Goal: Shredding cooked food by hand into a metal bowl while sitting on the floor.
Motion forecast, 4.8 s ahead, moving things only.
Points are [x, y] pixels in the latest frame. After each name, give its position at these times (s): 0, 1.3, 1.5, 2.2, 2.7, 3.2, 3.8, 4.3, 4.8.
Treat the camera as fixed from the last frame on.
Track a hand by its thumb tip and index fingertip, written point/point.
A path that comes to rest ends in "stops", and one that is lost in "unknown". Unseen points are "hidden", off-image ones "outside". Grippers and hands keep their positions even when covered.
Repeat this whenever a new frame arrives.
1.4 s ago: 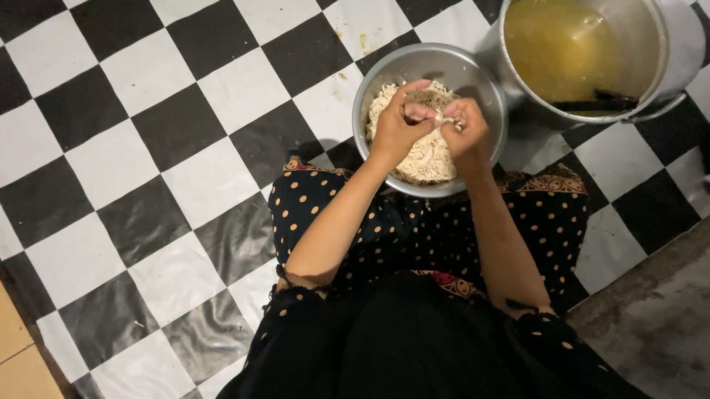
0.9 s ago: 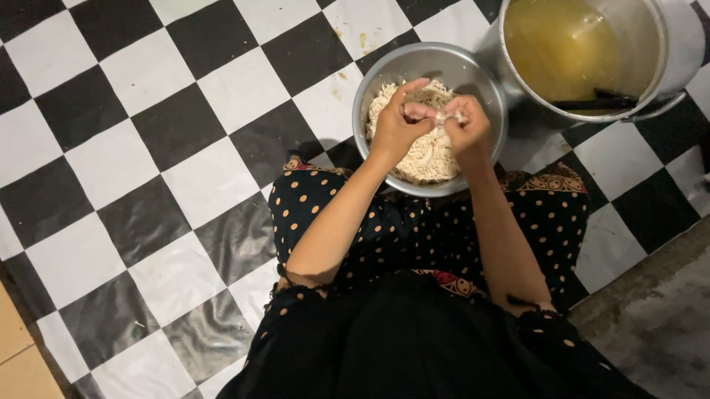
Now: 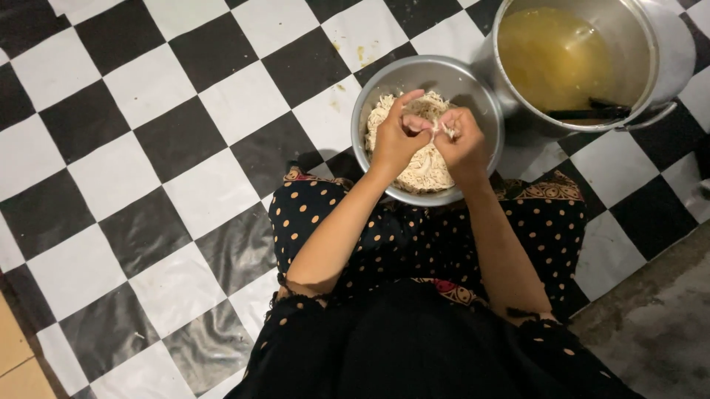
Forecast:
piece of cooked chicken: hidden hidden [431, 140] [431, 131] [431, 134] [421, 134] [432, 124] stops
left hand: [431, 134]/[422, 93] [421, 167]/[415, 161] [424, 150]/[417, 150] [433, 144]/[427, 138] [433, 142]/[427, 136] [429, 142]/[418, 134] [431, 138]/[424, 131] [433, 136]/[429, 126] [436, 132]/[434, 113]
right hand: [436, 131]/[440, 121] [457, 126]/[449, 112] [449, 145]/[448, 135] [438, 141]/[442, 131] [444, 138]/[447, 126] [438, 142]/[446, 125] [456, 133]/[455, 123] [455, 133]/[451, 124] [449, 135]/[448, 126]

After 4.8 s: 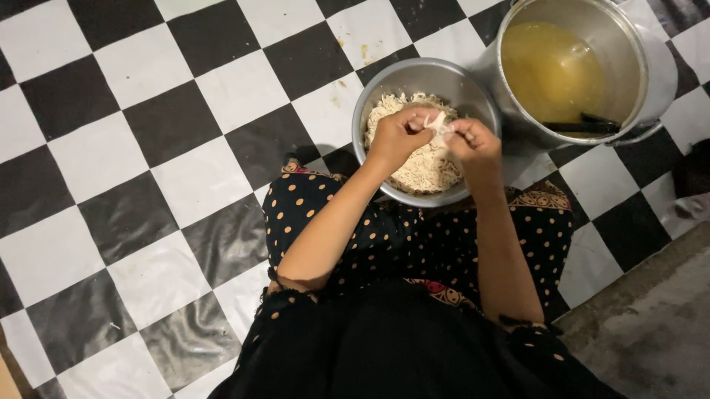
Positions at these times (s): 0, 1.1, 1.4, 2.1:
left hand: [435, 134]/[435, 116] [433, 137]/[431, 132] [437, 131]/[435, 123] [437, 138]/[438, 136]
right hand: [449, 138]/[449, 129] [446, 138]/[454, 127] [452, 133]/[464, 112] [458, 139]/[457, 129]

